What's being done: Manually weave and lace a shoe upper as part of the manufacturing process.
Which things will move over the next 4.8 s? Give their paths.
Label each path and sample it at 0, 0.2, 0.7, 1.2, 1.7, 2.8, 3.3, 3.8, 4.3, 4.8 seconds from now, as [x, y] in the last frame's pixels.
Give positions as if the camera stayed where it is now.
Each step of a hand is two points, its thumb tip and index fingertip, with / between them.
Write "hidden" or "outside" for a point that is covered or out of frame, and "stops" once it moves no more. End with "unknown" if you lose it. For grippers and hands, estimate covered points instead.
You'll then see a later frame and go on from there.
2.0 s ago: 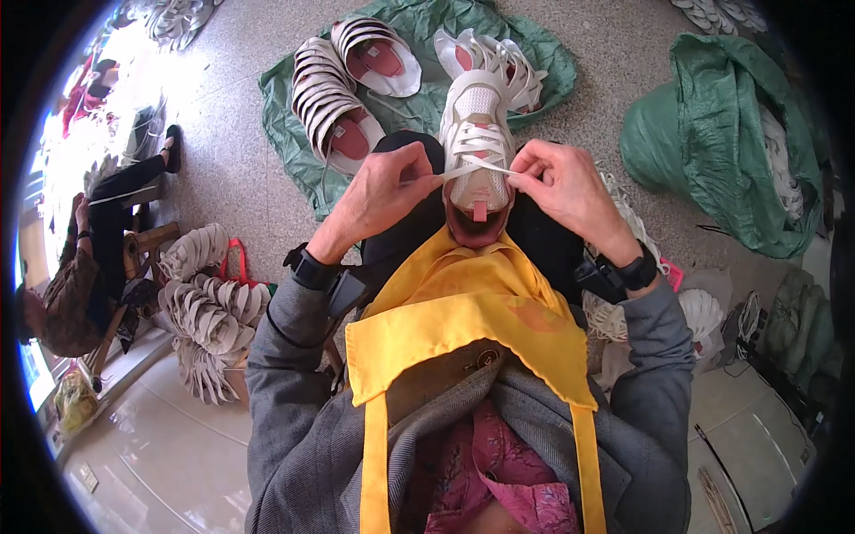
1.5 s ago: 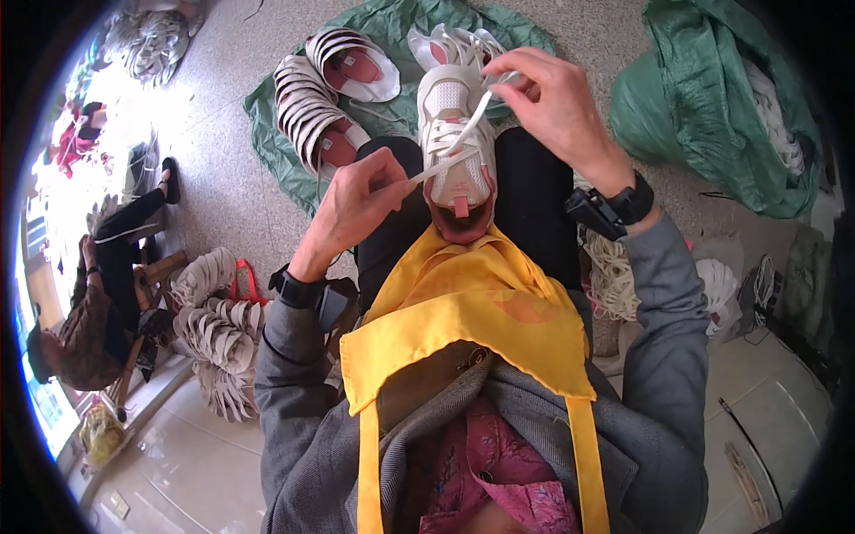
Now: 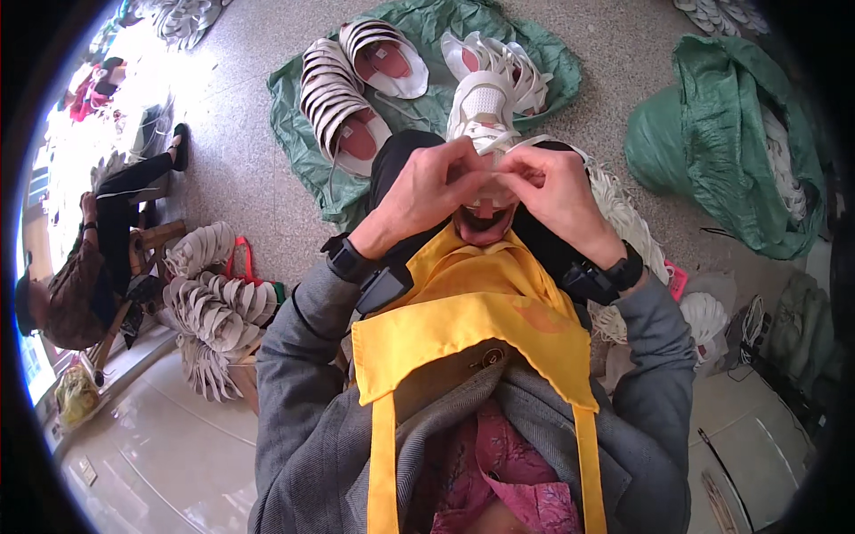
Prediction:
white flat shoelace: [492, 144] [491, 144] [492, 140] [494, 140] [493, 140] [488, 138] [485, 140] [463, 151] [459, 156] [498, 148]
left hand: [484, 176]/[472, 170] [479, 154]/[466, 145] [475, 149]/[465, 142] [476, 149]/[466, 141] [477, 151]/[468, 142] [473, 155]/[467, 143] [459, 148]/[456, 141] [252, 182]/[250, 189] [258, 203]/[251, 204] [497, 162]/[500, 144]
right hand: [500, 176]/[502, 168] [512, 163]/[520, 160] [512, 162]/[517, 162] [505, 168]/[509, 167] [505, 162]/[505, 164] [495, 154]/[501, 154] [502, 152]/[509, 148] [526, 142]/[525, 141] [498, 142]/[506, 134] [529, 144]/[530, 142]

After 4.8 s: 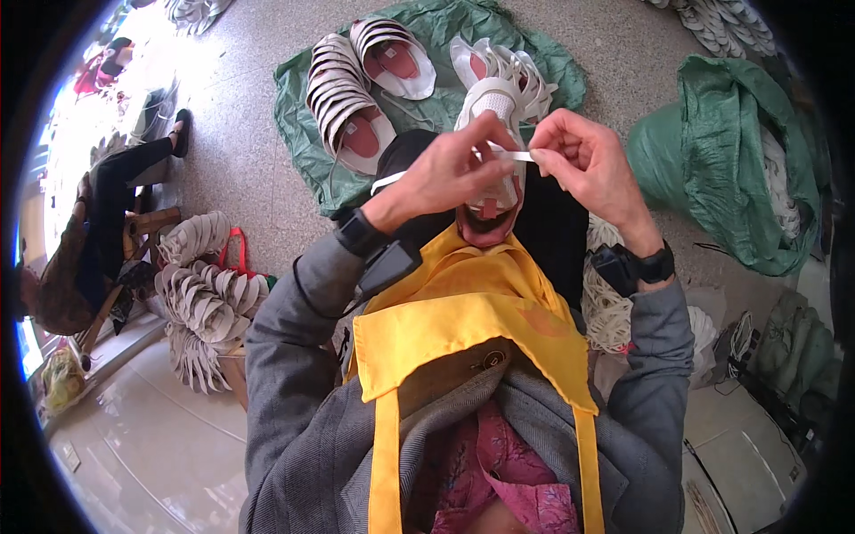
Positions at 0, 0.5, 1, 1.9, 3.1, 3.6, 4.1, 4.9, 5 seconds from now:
white flat shoelace: [505, 152] [487, 140] [471, 153] [490, 147] [496, 143] [496, 143] [493, 151] [503, 154] [502, 153]
left hand: [502, 166]/[506, 149] [377, 97]/[377, 104] [423, 130]/[420, 114] [473, 163]/[463, 159] [482, 160]/[480, 152] [482, 153]/[476, 147] [439, 129]/[435, 123] [459, 166]/[458, 156] [458, 165]/[454, 158]
right hand: [536, 150]/[537, 148] [596, 178]/[587, 169] [505, 176]/[508, 170] [494, 210]/[492, 205] [516, 164]/[517, 155] [509, 164]/[510, 154] [608, 142]/[605, 144] [647, 186]/[648, 169] [579, 185]/[580, 165]

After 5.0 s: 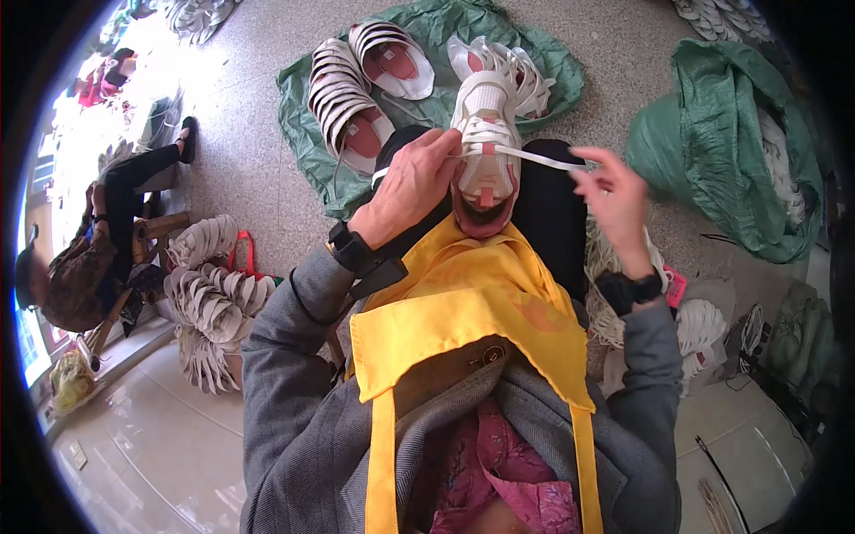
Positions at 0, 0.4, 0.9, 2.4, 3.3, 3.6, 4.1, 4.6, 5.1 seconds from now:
left hand: [454, 158]/[450, 151] [443, 146]/[435, 142] [358, 154]/[352, 150] [348, 165]/[345, 171] [442, 173]/[429, 172] [448, 177]/[434, 175] [445, 147]/[436, 149] [451, 149]/[437, 147] [463, 155]/[448, 148]
right hand: [578, 175]/[577, 155] [543, 155]/[543, 150] [643, 185]/[642, 176] [633, 161]/[623, 151] [529, 157]/[532, 155] stops

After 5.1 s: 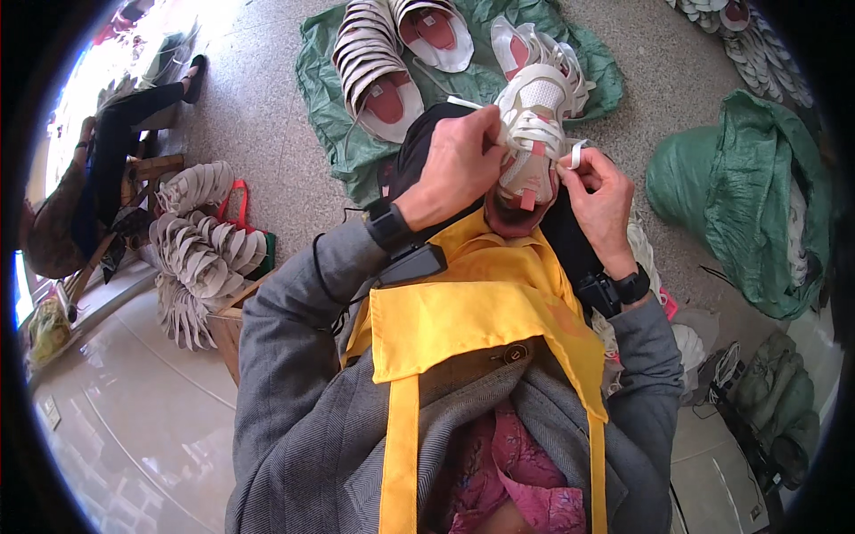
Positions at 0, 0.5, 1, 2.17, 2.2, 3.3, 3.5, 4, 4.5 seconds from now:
white flat shoelace: [533, 135] [533, 133] [534, 133] [533, 120] [532, 121] [523, 113] [531, 128] [553, 135] [558, 136]
left hand: [502, 146]/[488, 135] [496, 149]/[484, 130] [503, 158]/[499, 140] [502, 142]/[502, 128] [503, 141]/[501, 129] [504, 146]/[502, 132] [504, 141]/[502, 124] [531, 166]/[535, 152] [531, 150]/[522, 152]
right hand: [563, 165]/[568, 162] [558, 179]/[575, 166] [556, 171]/[562, 161] [565, 152]/[564, 146] [564, 152]/[565, 146] [514, 141]/[517, 137] [554, 152]/[557, 153] [604, 142]/[601, 156] [621, 122]/[605, 134]

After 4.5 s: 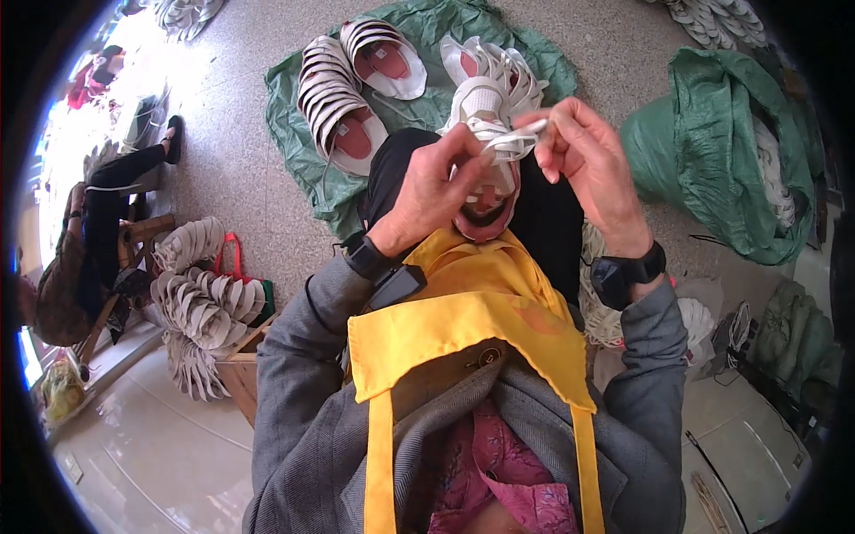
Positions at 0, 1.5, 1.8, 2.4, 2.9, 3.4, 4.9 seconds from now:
white flat shoelace: [504, 139] [484, 147] stops
left hand: [484, 157]/[476, 161] [437, 140]/[440, 130] [439, 138]/[436, 127] [446, 158]/[433, 151] [449, 161]/[438, 153] [448, 143]/[433, 135] [353, 172]/[346, 167]
right hand: [557, 110]/[546, 125] [522, 141]/[523, 138] [535, 161]/[544, 147] [528, 156]/[535, 150] [528, 158]/[537, 153] [535, 156]/[545, 154] [622, 207]/[621, 205]

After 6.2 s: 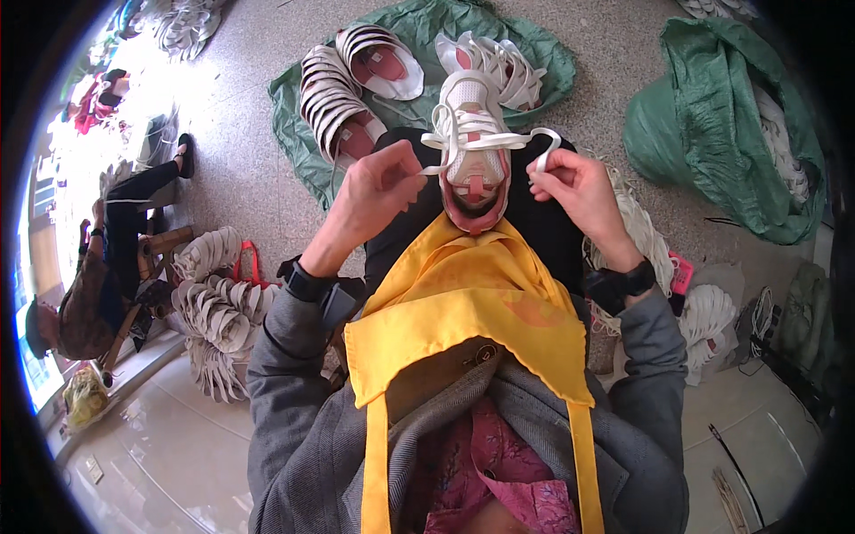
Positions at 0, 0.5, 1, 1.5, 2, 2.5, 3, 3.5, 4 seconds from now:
left hand: [420, 176]/[413, 180] [419, 167]/[414, 167] [422, 161]/[419, 162] [432, 163]/[430, 164] [437, 164]/[433, 167] [440, 147]/[437, 149] [439, 154]/[437, 150] [447, 156]/[445, 154] [443, 156]/[439, 149]
right hand: [537, 171]/[534, 171] [519, 156]/[522, 151] [517, 155]/[520, 151] [512, 156]/[518, 149] [519, 156]/[526, 152] [540, 164]/[547, 165] [536, 162]/[538, 154] [525, 167]/[528, 152] [521, 165]/[522, 154]

